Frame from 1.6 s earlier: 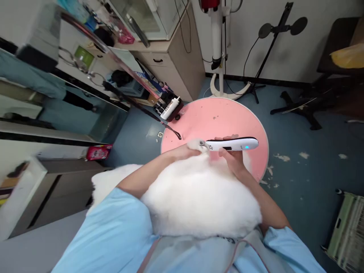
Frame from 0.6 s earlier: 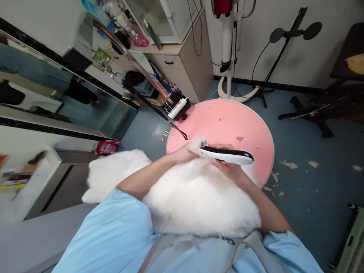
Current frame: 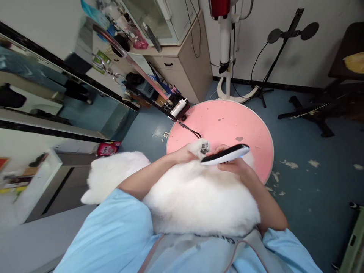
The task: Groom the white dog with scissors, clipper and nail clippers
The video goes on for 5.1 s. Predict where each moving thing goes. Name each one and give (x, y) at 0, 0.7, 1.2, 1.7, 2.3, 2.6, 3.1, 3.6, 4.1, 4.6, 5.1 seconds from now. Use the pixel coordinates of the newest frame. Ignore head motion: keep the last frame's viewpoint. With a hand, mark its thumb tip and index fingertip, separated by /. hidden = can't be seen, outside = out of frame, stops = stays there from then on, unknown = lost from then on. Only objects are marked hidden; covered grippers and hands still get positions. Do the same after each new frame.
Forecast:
black and white electric clipper: (225, 155) (226, 153) (239, 150) (227, 153) (234, 157) (229, 161) (220, 163) (221, 172) (227, 172) (226, 172) (221, 167)
right hand: (218, 165)/(216, 153) (211, 159)/(214, 149) (219, 150)/(224, 145) (212, 154)/(219, 147) (216, 161)/(224, 150) (212, 162)/(216, 154) (212, 163)/(213, 154) (209, 169)/(212, 162) (210, 167)/(215, 161) (211, 167)/(217, 160) (212, 163)/(218, 155)

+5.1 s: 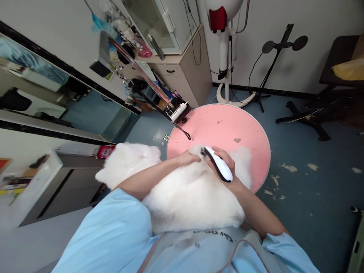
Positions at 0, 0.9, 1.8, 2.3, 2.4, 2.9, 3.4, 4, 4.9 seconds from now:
black and white electric clipper: (218, 164) (223, 169) (212, 173) (217, 161) (225, 161) (226, 164) (224, 167) (234, 149) (222, 155)
fluffy white dog: (189, 196) (190, 196) (189, 196) (188, 194) (190, 191) (191, 191) (190, 194) (191, 195) (182, 202)
left hand: (201, 161)/(206, 155) (203, 154)/(206, 153) (203, 155)/(207, 155) (205, 163)/(205, 157) (207, 162)/(206, 159) (209, 159)/(208, 155) (210, 163)/(210, 159) (209, 162)/(208, 159) (200, 166)/(201, 161)
right hand: (210, 160)/(216, 153) (211, 166)/(214, 159) (214, 164)/(207, 163) (209, 164)/(213, 152) (211, 162)/(215, 151) (212, 163)/(217, 153) (215, 167)/(217, 156) (222, 154)/(228, 145) (211, 156)/(215, 155)

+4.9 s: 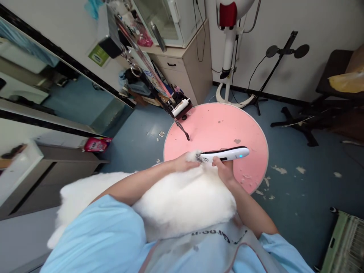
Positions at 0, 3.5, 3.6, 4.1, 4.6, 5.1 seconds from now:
purple and blue nail clippers: hidden (144, 214) (143, 208) (100, 238) (116, 216) (116, 211)
fluffy white dog: (182, 201) hidden hidden hidden (155, 146) (130, 147)
right hand: (213, 155)/(218, 154) (139, 201)/(149, 204) (143, 196)/(151, 199) (99, 224)/(119, 227) (116, 197)/(131, 202) (115, 215)/(122, 207)

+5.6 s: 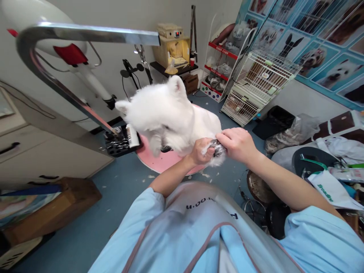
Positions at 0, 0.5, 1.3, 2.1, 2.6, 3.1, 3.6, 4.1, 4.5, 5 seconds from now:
purple and blue nail clippers: (219, 143) (223, 146) (244, 148) (243, 161) (237, 159) (236, 160) (241, 163) (237, 163) (240, 165) (236, 165)
fluffy white dog: (179, 125) (190, 124) (204, 126) (215, 126) (216, 126) (217, 128) (218, 130) stops
left hand: (214, 151)/(214, 149) (219, 151)/(218, 151) (233, 167)/(229, 161) (240, 162)/(232, 162) (240, 161)/(236, 160) (234, 161)/(233, 160) (235, 164)/(236, 162) (238, 166)/(238, 166) (237, 167)/(234, 162) (236, 167)/(235, 163)
right hand: (221, 139)/(218, 140) (222, 146)/(218, 144) (243, 147)/(237, 143) (246, 158)/(241, 154) (240, 158)/(233, 154) (238, 159)/(230, 153) (242, 161)/(236, 152) (240, 162)/(233, 153) (241, 161)/(236, 152) (237, 163)/(230, 155)

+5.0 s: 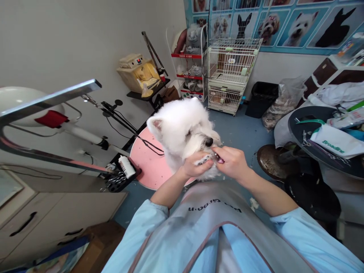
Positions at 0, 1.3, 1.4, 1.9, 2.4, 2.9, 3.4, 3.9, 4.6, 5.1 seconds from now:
purple and blue nail clippers: (219, 159) (217, 160) (215, 159) (211, 156) (207, 153) (206, 155) (206, 156) (219, 152) (200, 159) (212, 160)
fluffy white dog: (184, 136) (183, 133) (181, 133) (171, 135) (167, 142) (165, 147) (163, 148) (159, 146) (164, 131) (159, 133)
left hand: (212, 162)/(213, 158) (206, 148)/(206, 147) (205, 147)/(204, 146) (197, 147)/(198, 147) (197, 154)/(200, 155) (196, 155)/(199, 157) (195, 157)/(197, 160) (175, 148)/(180, 150) (147, 151)/(155, 155) (173, 145)/(176, 148)
right hand: (219, 156)/(210, 151) (218, 159)/(213, 151) (215, 157)/(209, 150) (209, 156)/(202, 148) (206, 151)/(197, 143) (207, 153)/(196, 146) (206, 154)/(195, 148) (213, 154)/(211, 145) (192, 160)/(194, 156) (206, 162)/(205, 157)

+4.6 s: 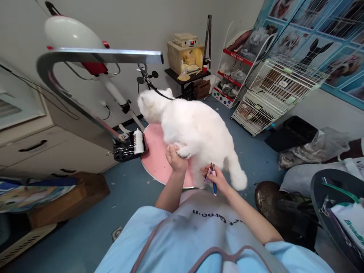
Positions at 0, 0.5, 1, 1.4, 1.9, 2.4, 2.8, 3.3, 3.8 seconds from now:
purple and blue nail clippers: (213, 177) (222, 182) (228, 180) (235, 166) (239, 162) (240, 172) (250, 151) (245, 154) (244, 156)
fluffy white dog: (193, 133) (183, 128) (188, 122) (197, 118) (190, 123) (195, 127) (191, 130) (184, 131) (184, 131)
left hand: (169, 146)/(173, 152) (192, 147)/(192, 150) unknown
right hand: (206, 175)/(207, 169) (216, 181)/(216, 174) (224, 170)/(220, 169) (232, 157)/(232, 157) (238, 151)/(237, 152) (237, 167)/(237, 164) (245, 148)/(245, 143) (245, 154)/(240, 147) (245, 156)/(237, 150)

